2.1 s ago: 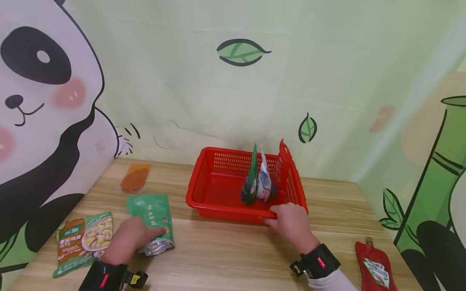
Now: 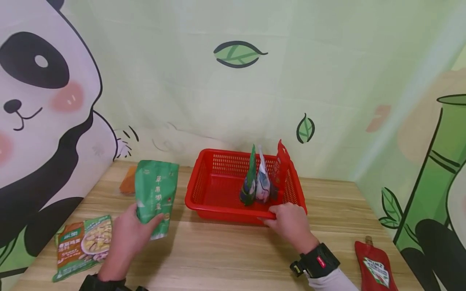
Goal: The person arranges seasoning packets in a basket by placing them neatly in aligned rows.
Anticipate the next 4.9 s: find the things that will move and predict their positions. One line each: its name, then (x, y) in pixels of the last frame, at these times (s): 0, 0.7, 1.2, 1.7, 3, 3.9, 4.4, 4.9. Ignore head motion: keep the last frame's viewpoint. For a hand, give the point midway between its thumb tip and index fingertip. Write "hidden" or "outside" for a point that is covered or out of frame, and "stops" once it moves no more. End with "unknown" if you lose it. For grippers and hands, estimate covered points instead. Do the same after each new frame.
green stand-up seasoning pouch: (155, 198) (196, 195) (223, 206) (241, 211) (254, 195) (241, 196) (224, 194) (221, 199)
left hand: (160, 206) (198, 202) (222, 210) (236, 214) (229, 198) (242, 194) (233, 199) (225, 194)
right hand: (261, 214) (249, 208) (235, 203) (232, 201) (242, 190) (230, 199) (221, 212) (230, 211)

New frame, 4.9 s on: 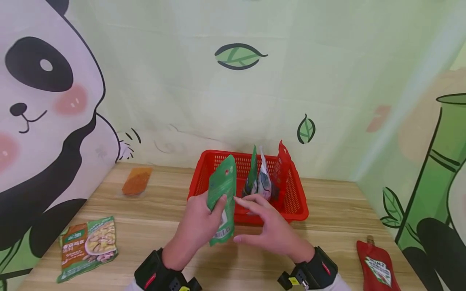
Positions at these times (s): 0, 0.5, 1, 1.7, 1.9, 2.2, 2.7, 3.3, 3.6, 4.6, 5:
green stand-up seasoning pouch: (223, 200) (212, 193) (211, 187) (217, 174) (223, 167) (227, 165) (229, 169) (228, 174) (230, 173) (236, 173) (238, 174)
left hand: (227, 195) (215, 188) (213, 181) (220, 167) (224, 162) (229, 160) (230, 163) (227, 167) (230, 168) (237, 168) (239, 172)
right hand: (232, 212) (253, 209) (258, 216) (262, 214) stops

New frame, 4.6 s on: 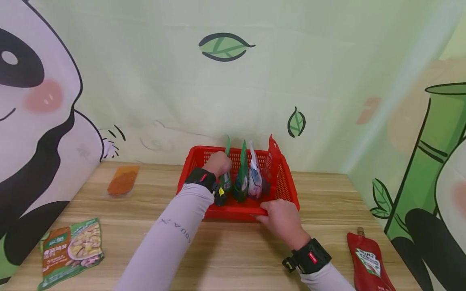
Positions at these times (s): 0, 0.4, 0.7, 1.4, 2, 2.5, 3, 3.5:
left hand: (227, 164) (229, 169) (230, 173) (230, 173) (228, 178) (224, 190) (213, 209) (210, 207)

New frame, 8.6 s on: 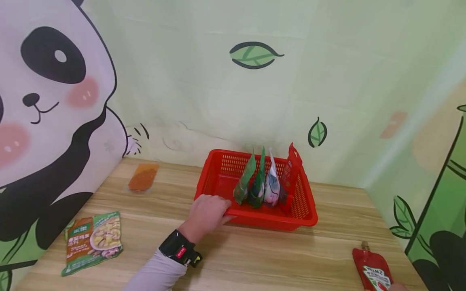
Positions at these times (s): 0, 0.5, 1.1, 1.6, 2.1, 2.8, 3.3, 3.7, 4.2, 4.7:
red Heinz ketchup pouch: hidden hidden (363, 250) (332, 235) (300, 229) (275, 228) (271, 230) (266, 231) (259, 232) (254, 231)
left hand: (227, 210) (226, 210) (227, 210) (226, 210) (226, 209) (259, 209) (261, 206) (257, 206) (253, 203) (253, 200)

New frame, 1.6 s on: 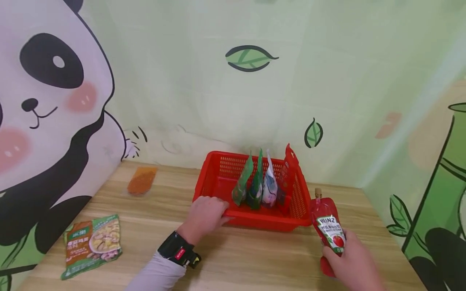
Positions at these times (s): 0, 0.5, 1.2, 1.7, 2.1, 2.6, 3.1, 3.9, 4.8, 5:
red Heinz ketchup pouch: (330, 234) (297, 229) (273, 228) (269, 230) (264, 231) (257, 232) (252, 231) (254, 220) (255, 191) (252, 189)
left hand: (224, 211) (225, 210) (256, 210) (259, 206) (255, 206) (251, 204) (251, 201) (245, 189) (258, 191) (253, 190)
right hand: (320, 232) (290, 226) (268, 226) (263, 229) (257, 228) (250, 225) (243, 234) (243, 220) (244, 217) (243, 210)

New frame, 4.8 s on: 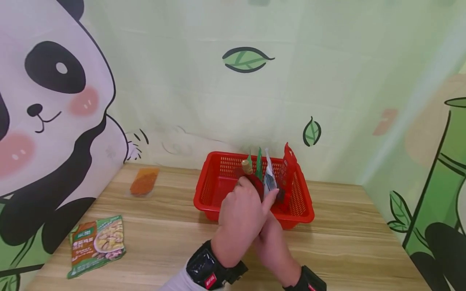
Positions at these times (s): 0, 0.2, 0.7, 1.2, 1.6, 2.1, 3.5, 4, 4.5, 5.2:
red Heinz ketchup pouch: (254, 190) (251, 187) (245, 207) (227, 205) (223, 203) (220, 199) (224, 170) (228, 173) (229, 176) (229, 182)
left hand: (257, 189) (252, 188) (242, 194) (227, 186) (224, 183) (222, 177) (224, 157) (228, 163) stops
right hand: (244, 215) (243, 208) (235, 216) (258, 216) (266, 214) (270, 217) stops

